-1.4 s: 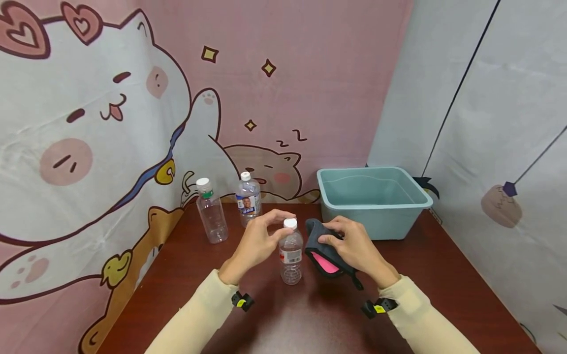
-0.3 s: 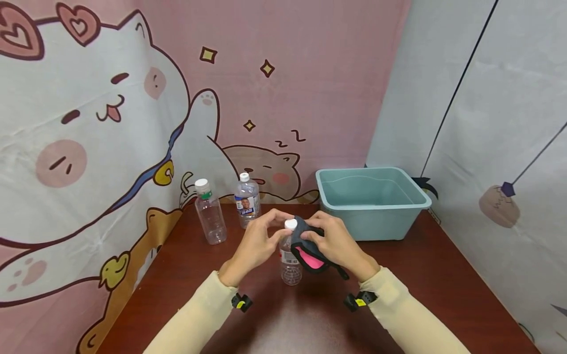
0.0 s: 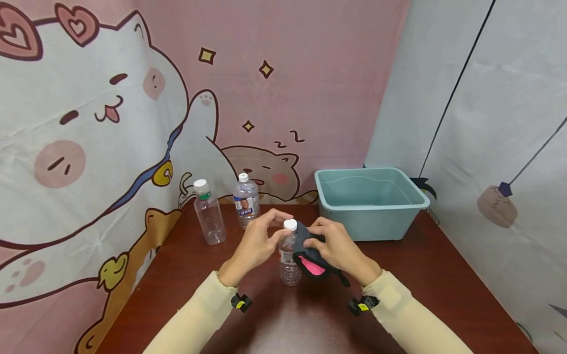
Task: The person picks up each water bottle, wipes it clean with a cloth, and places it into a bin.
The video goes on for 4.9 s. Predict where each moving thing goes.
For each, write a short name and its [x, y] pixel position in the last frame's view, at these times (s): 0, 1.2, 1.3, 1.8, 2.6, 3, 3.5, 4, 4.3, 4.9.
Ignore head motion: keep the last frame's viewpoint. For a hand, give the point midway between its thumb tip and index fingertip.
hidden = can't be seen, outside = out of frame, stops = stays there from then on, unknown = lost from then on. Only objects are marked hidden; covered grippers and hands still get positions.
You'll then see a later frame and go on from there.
dark gray and pink cloth: [312, 254] [316, 285] [316, 285] [316, 285] [314, 258] [310, 248] [310, 249] [313, 260] [314, 271] [316, 284]
right hand: [309, 240] [312, 273] [312, 272] [312, 271] [311, 244] [306, 234] [306, 235] [311, 246] [311, 258] [313, 274]

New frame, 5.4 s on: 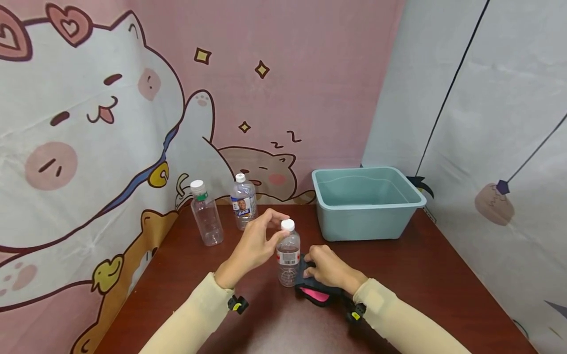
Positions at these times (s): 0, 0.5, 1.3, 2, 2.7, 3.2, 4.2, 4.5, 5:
dark gray and pink cloth: [315, 284] [314, 273] [308, 249] [307, 251] [311, 266] [314, 278] [314, 284] [314, 279] [312, 262]
right hand: [309, 271] [309, 260] [304, 233] [304, 236] [308, 253] [309, 267] [308, 274] [309, 266] [309, 247]

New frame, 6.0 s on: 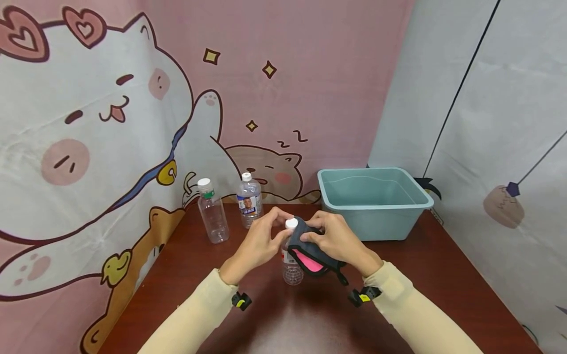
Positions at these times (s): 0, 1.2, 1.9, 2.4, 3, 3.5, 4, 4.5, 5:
dark gray and pink cloth: [309, 250] [322, 243] [325, 244] [320, 248] [313, 248] [315, 265] [317, 279] stops
right hand: [306, 233] [320, 227] [324, 228] [317, 233] [308, 233] [313, 252] [313, 266] [312, 269] [313, 263]

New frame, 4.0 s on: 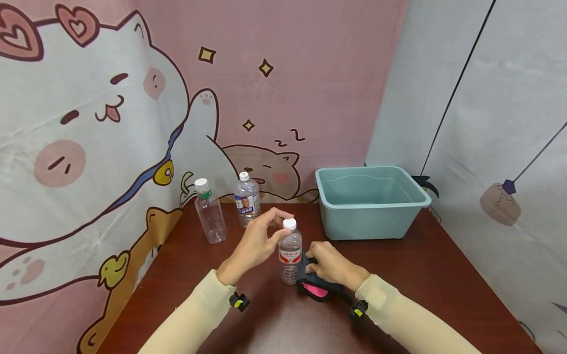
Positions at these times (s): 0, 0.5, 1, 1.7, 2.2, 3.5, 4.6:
dark gray and pink cloth: [315, 278] [316, 280] [316, 277] [313, 256] [310, 248] [313, 262] [315, 281]
right hand: [311, 265] [310, 268] [312, 262] [310, 240] [305, 234] [310, 248] [310, 269]

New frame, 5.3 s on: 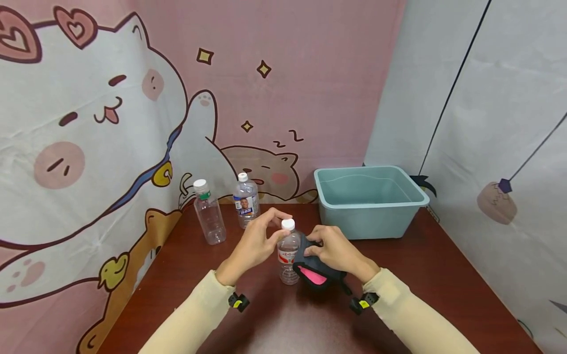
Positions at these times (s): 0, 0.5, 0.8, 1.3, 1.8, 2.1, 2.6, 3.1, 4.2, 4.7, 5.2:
dark gray and pink cloth: [313, 263] [308, 249] [309, 250] [309, 252] [312, 265] [313, 272] [315, 281] [316, 280] [313, 254] [309, 249] [311, 250]
right hand: [309, 249] [306, 234] [305, 233] [307, 235] [310, 250] [309, 257] [310, 271] [310, 267] [309, 239] [305, 234] [309, 234]

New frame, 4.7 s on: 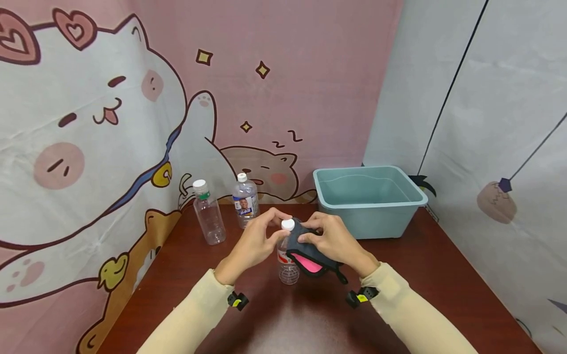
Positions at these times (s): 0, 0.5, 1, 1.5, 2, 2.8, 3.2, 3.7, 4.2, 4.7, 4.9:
clear water bottle with red and white label: [287, 255] [288, 253] [291, 245] [291, 213] [300, 171] [335, 164] [340, 178] [335, 195] stops
dark gray and pink cloth: [308, 249] [310, 250] [323, 252] [336, 256] [342, 258] [347, 260] [350, 261] stops
left hand: [296, 227] [297, 226] [297, 217] [293, 182] [296, 139] [335, 136] [344, 152] [345, 175] [342, 178] [330, 174] [319, 171]
right hand: [304, 234] [308, 234] [322, 236] [335, 240] [341, 243] [346, 243] [350, 245] stops

